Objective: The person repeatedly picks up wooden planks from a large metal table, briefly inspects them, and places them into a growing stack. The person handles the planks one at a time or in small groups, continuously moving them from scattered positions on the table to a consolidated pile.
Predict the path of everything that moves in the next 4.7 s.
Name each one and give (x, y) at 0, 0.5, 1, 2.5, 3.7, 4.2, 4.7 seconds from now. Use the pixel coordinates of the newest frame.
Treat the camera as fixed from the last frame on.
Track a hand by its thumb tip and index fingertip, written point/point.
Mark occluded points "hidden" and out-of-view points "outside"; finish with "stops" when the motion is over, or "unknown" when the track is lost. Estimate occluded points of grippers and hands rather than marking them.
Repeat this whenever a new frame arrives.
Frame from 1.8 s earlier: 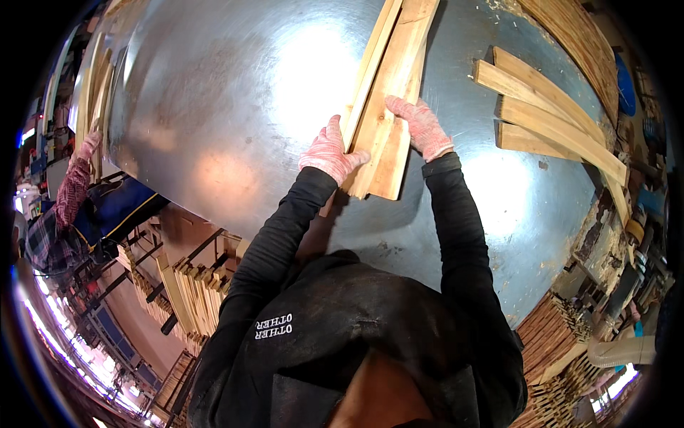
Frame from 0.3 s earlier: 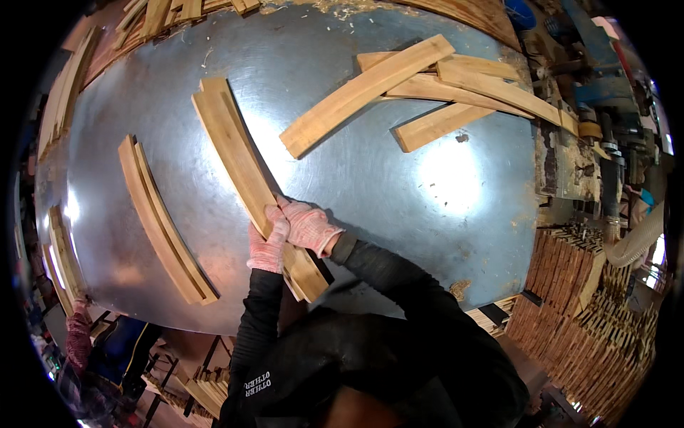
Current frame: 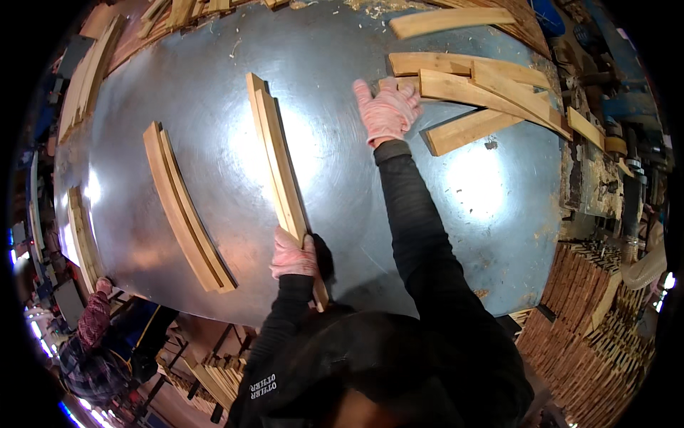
bundle of wooden planks: (280, 182) (270, 178) (280, 189) (246, 249) (276, 253) (277, 235) (298, 235)
light wooden plank: (492, 98) (475, 88) (423, 200) (287, 205) (243, 217) (261, 216) (283, 221)
light wooden plank: hidden hidden (429, 199) (343, 188) (343, 188) (343, 188) (310, 218)
tan wooden plank: hidden hidden (475, 115) (475, 115) (337, 166) (303, 211) (309, 234)
left hand: (304, 240)/(278, 228) (301, 245)/(268, 229) (299, 235)/(268, 214) (313, 261)/(320, 247) (274, 234)/(232, 222) (270, 219)/(251, 210) (287, 230)/(291, 225)
right hand: (358, 90)/(392, 73) (456, 66)/(471, 56) (390, 259)/(402, 231) (324, 254)/(334, 217) (359, 206)/(374, 183) (312, 229)/(332, 196) (318, 246)/(333, 207)

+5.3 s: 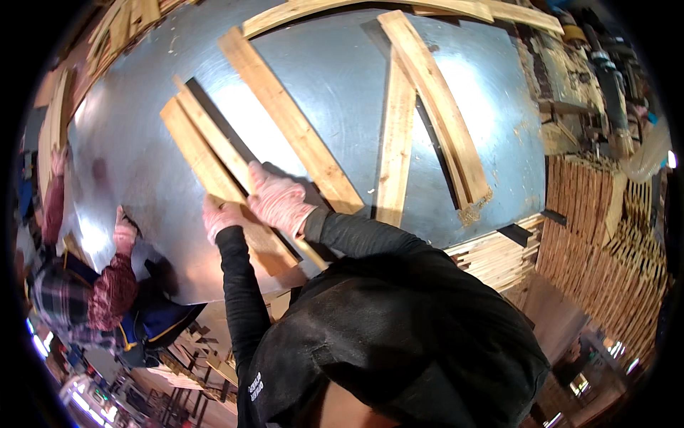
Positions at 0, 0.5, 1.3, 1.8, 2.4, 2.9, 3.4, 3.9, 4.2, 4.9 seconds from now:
bundle of wooden planks: (222, 184) (209, 182) (173, 201) (105, 232) (105, 232) (105, 232) (105, 232) (105, 232) (105, 232) hidden
light wooden plank: (217, 180) (196, 179) (163, 204) (102, 235) (102, 235) (102, 235) hidden hidden hidden hidden
light wooden plank: (230, 177) (211, 173) (174, 196) (107, 230) (107, 230) (107, 230) (107, 230) (107, 230) hidden hidden
tan wooden plank: (237, 166) (219, 165) (181, 193) (110, 227) (110, 227) (110, 227) (110, 227) (110, 227) hidden hidden
knotty wooden plank: (291, 120) (291, 120) (291, 120) outside (232, 55) (238, 197) (165, 196) (153, 206) (167, 230) (167, 230)
pale wooden plank: (397, 144) (397, 144) (397, 144) (397, 144) (402, 143) (259, 185) (179, 192) (165, 203) (175, 227) (175, 227)
light wooden plank: (441, 102) (441, 102) (418, 88) (356, 129) (411, 135) (266, 172) (188, 189) (172, 198) (181, 221) (181, 221)
light wooden plank: (438, 123) (438, 123) (438, 123) (372, 104) (406, 135) (259, 183) (182, 191) (167, 201) (178, 224) (178, 224)
pale wooden plank: (358, 3) (358, 3) (358, 3) outside (251, 53) (245, 194) (170, 195) (159, 204) (171, 229) (171, 229)
tan wooden plank: hidden hidden (406, 8) (406, 8) (406, 8) (406, 8) (406, 8) (229, 52) (227, 55) (215, 113)
pair of pale wooden planks: hidden hidden (498, 7) (498, 7) (498, 7) (498, 7) (498, 7) (498, 7) (498, 7) (344, 58)
left hand: (229, 198)/(213, 195) (236, 196)/(199, 205) (204, 229)/(165, 226) (276, 22)/outside (229, 118)/(210, 89) (262, 215)/(257, 201) (221, 251)/(181, 246) (207, 246)/(168, 249) (223, 151)/(203, 136) (230, 172)/(242, 162)
right hand: (256, 199)/(261, 164) (265, 230)/(258, 204) (429, 131)/(449, 89) (375, 176)/(407, 133) (414, 193)/(429, 154) (262, 225)/(263, 183) (215, 238)/(212, 220) (218, 87)/(205, 88) (228, 89)/(214, 83) (377, 66)/(347, 23)

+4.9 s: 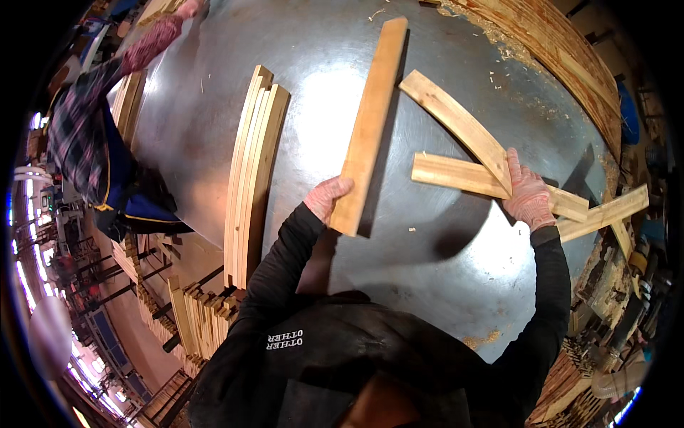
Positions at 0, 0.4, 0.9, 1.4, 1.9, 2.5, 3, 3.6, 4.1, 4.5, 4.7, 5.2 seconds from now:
tan wooden plank: (371, 123) (364, 153) (350, 174) (364, 158) (333, 131) (272, 180) (272, 180) (272, 180) (272, 180) (272, 180) (272, 180) hidden
pair of pale wooden planks: (486, 160) (428, 172) (370, 184) (370, 176) (333, 151) (271, 188) (271, 188) (271, 188) (271, 188) (271, 188) (271, 188) hidden
knotty wooden plank: (601, 214) (601, 214) (601, 214) (514, 192) (514, 196) (505, 207) (427, 209) (416, 204) (409, 203) (421, 206) (410, 202) (336, 153)
light wooden plank: (623, 241) (623, 241) (623, 241) (623, 241) (559, 208) (547, 222) (446, 190) (422, 183) (417, 183) (426, 193) (420, 189) (352, 163)
light wooden plank: hidden hidden hidden (614, 230) (614, 230) (614, 230) (527, 220) (446, 161) (446, 161) (446, 161) (446, 161) (341, 146)
knotty pale wooden plank: hidden hidden hidden hidden (633, 244) (633, 244) (633, 244) (530, 130) (437, 206) (452, 207) (442, 204) (380, 180)
knotty pale wooden plank: hidden hidden hidden hidden hidden hidden hidden (608, 219) (608, 219) (530, 188) (502, 187) (365, 144)
left hand: (343, 183)/(355, 181) (355, 219)/(357, 206) (362, 229)/(353, 199) (346, 221)/(321, 189) (310, 215)/(291, 186) (370, 217)/(389, 217) (407, 235)/(410, 223) (417, 229)/(415, 222) (413, 207)/(413, 202) (420, 211)/(414, 200) (410, 203)/(409, 197) (351, 199)/(307, 155)
right hand: (507, 197)/(516, 146) (428, 147)/(430, 143) (361, 205)/(372, 193) (505, 191)/(522, 157) (490, 190)/(493, 148) (523, 156)/(491, 134) (513, 222)/(535, 212) (530, 145)/(546, 122) (461, 175)/(490, 157) (529, 191)/(541, 186) (502, 194)/(506, 177) (350, 202)/(356, 176)

